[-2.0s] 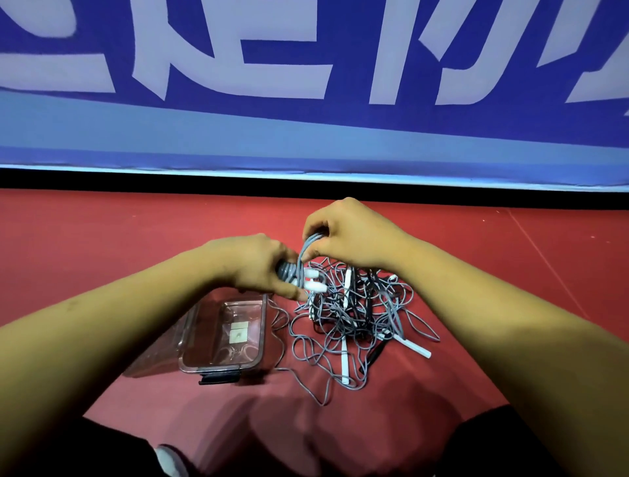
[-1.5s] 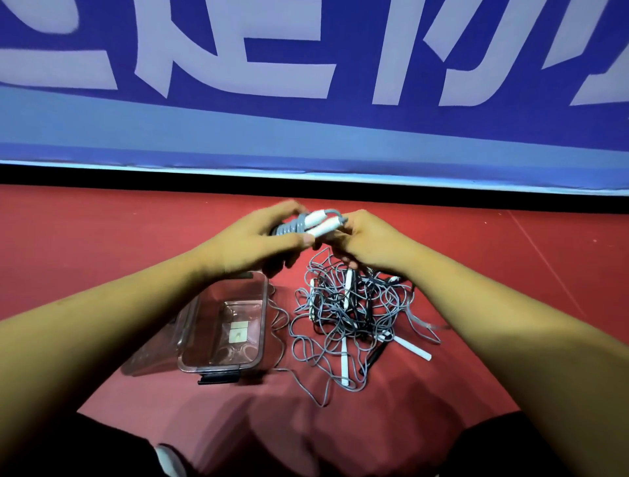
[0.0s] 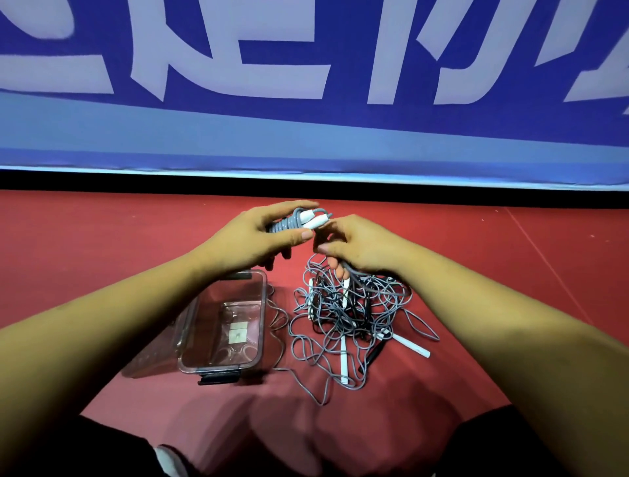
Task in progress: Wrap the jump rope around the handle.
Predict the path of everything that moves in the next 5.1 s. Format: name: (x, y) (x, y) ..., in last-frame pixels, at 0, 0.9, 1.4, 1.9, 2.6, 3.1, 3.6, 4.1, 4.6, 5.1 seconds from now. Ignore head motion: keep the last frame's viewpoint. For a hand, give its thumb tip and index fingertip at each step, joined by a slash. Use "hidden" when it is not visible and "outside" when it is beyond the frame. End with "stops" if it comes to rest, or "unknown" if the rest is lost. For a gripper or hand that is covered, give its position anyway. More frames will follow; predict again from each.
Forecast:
grey jump rope wound around white handles: (293, 222) (299, 260) (292, 214) (273, 203) (294, 251) (293, 232) (280, 231) (267, 223) (274, 232) (275, 236)
left hand: (312, 234)/(319, 205) (319, 277)/(303, 253) (310, 219)/(316, 198) (294, 211)/(283, 199) (296, 277)/(286, 239) (306, 253)/(298, 243) (294, 188)/(299, 198) (276, 179)/(295, 205) (288, 187)/(304, 217) (290, 194)/(306, 220)
right hand: (319, 247)/(318, 250) (308, 231)/(317, 235) (315, 214)/(313, 239) (301, 223)/(318, 246) (313, 221)/(320, 241) (313, 206)/(325, 226) (319, 193)/(330, 206) (334, 176)/(315, 172) (335, 163)/(326, 159) (322, 186)/(320, 185)

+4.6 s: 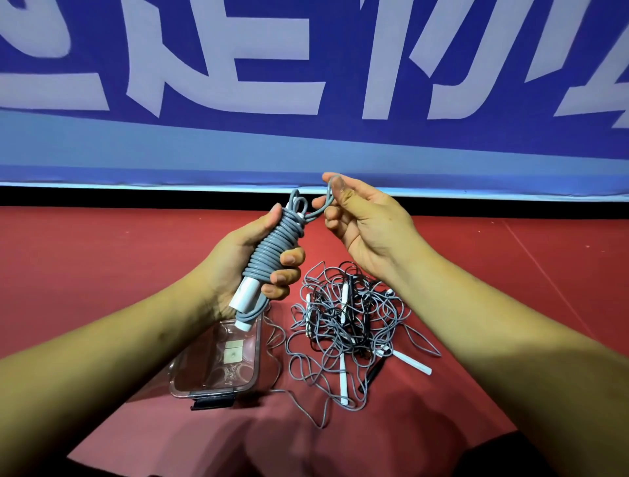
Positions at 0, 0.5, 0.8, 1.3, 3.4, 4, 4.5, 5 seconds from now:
grey jump rope wound around white handles: (269, 254) (271, 258) (270, 260) (274, 264) (261, 264) (260, 266) (268, 269) (269, 274)
left hand: (284, 207)/(301, 238) (286, 214)/(303, 241) (288, 215)/(302, 245) (298, 221)/(311, 232) (283, 225)/(293, 252) unknown
right hand: (331, 182)/(322, 178) (319, 206)/(317, 204) (316, 228)/(316, 223) (313, 226)/(314, 224) (311, 231)/(305, 225) (313, 223)/(306, 213) (316, 222)/(313, 223) (307, 227)/(306, 226)

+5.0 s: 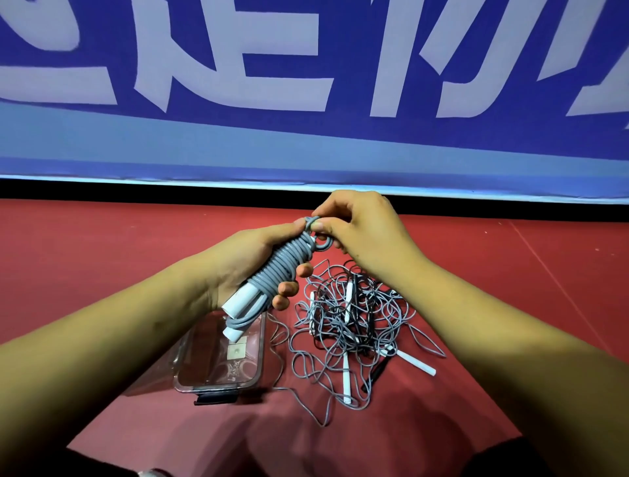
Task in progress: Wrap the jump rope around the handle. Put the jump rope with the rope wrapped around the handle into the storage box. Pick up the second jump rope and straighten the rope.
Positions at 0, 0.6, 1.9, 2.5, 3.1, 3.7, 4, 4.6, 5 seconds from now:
grey jump rope wound around white handles: (276, 269) (275, 271) (241, 305) (244, 330) (243, 339) stops
loose grey jump rope with white handles: hidden hidden hidden (322, 309) (316, 260) (318, 182) (310, 236) (296, 220) (301, 222)
left hand: (309, 222)/(317, 249) (303, 215)/(318, 258) (249, 298)/(252, 297) (252, 335)/(240, 328) (271, 292)/(271, 288) (327, 226)/(325, 246) (300, 184)/(306, 199) (286, 201)/(283, 219) (288, 220)/(288, 214)
right hand: (316, 224)/(314, 223) (308, 233)/(314, 227) (306, 281)/(307, 286) (311, 309)/(316, 318) (322, 244)/(319, 257) (367, 118)/(355, 152) (298, 263)/(297, 273) (319, 227)/(312, 241) (323, 217)/(311, 234)

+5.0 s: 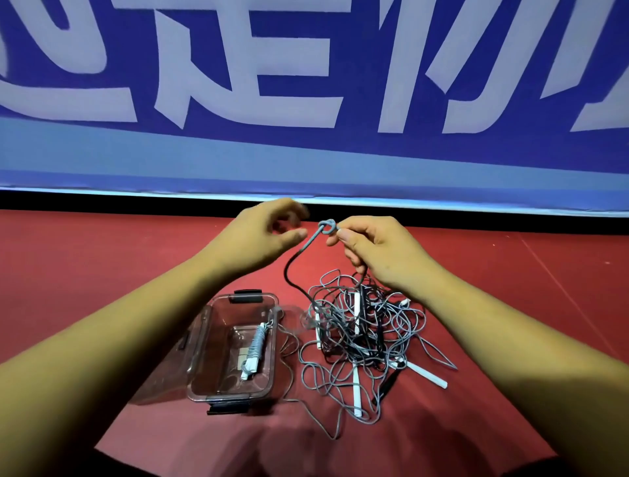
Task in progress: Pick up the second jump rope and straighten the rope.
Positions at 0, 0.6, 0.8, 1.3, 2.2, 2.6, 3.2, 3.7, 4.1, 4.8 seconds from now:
loose grey jump rope with white handles: (319, 234) (328, 237) (327, 237) (331, 232) (336, 242) (339, 244) (341, 249) (337, 245) (343, 268) (318, 259)
left hand: (306, 231)/(306, 226) (327, 233)/(326, 232) (326, 225)/(325, 228) (323, 222)/(318, 226) (340, 216)/(321, 242) (321, 210)/(337, 231) (319, 219)/(292, 227) (315, 207)/(314, 224) (297, 236)/(312, 219) (249, 187)/(258, 212)
right hand: (340, 229)/(329, 245) (334, 230)/(335, 240) (331, 229)/(332, 232) (336, 225)/(328, 223) (348, 234)/(346, 242) (351, 240)/(350, 248) (361, 245)/(362, 254) (357, 229)/(361, 236) (352, 238)/(355, 246) (381, 257)/(379, 266)

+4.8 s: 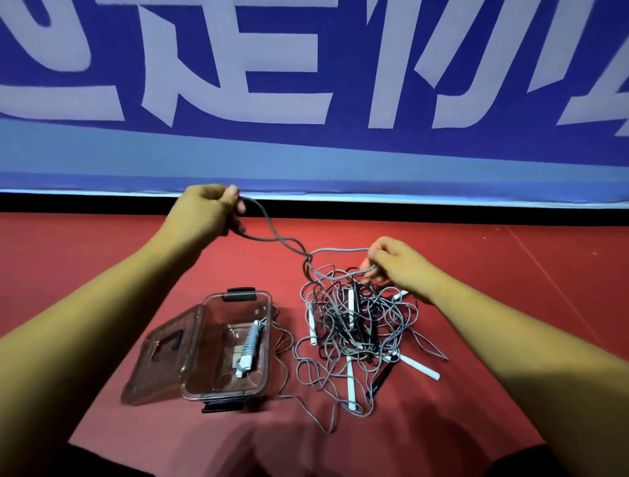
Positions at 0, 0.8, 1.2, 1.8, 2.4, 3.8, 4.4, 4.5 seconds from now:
loose grey jump rope with white handles: (308, 256) (296, 241) (314, 216) (321, 219) (315, 205) (347, 210) (335, 287) (341, 282)
left hand: (237, 185)/(246, 210) (250, 220)/(253, 197) (287, 190)/(287, 210) (325, 214)/(314, 244) (318, 241)/(326, 214) (283, 271)/(261, 253) (320, 337)/(311, 347) (308, 331)/(299, 342)
right hand: (370, 253)/(369, 261) (323, 252)/(319, 265) (331, 263)/(335, 275) (324, 228)/(331, 245) (319, 219)/(321, 239) (362, 201)/(358, 213) (394, 177)/(392, 179) (415, 188)/(408, 194)

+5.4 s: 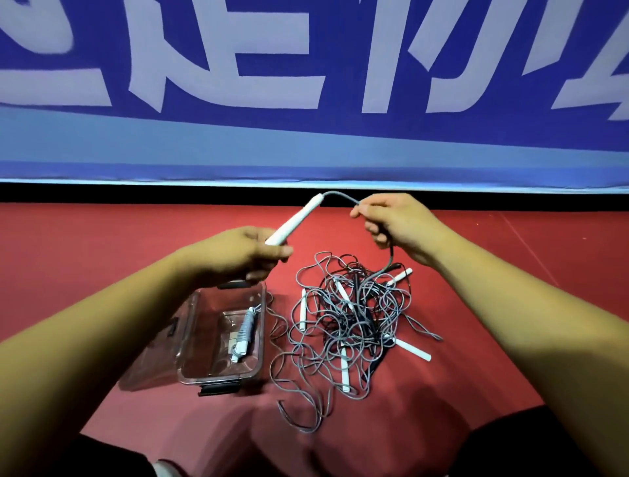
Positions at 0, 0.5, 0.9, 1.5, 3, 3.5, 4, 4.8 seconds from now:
loose grey jump rope with white handles: (324, 197) (290, 228) (290, 216) (313, 207) (309, 216) (287, 233) (286, 218) (287, 205)
left hand: (293, 254)/(280, 259) (292, 206)/(290, 208) (270, 202)/(264, 203) (309, 223)/(316, 228) (304, 227)/(296, 226) (252, 216)/(252, 217) (252, 196)/(245, 199) (243, 191)/(232, 195)
right hand: (360, 207)/(353, 219) (311, 251)/(309, 271) (347, 244)/(337, 255) (305, 245)/(322, 255) (318, 225)/(322, 237) (326, 251)/(322, 262) (356, 268)/(361, 279) (358, 273)/(365, 284)

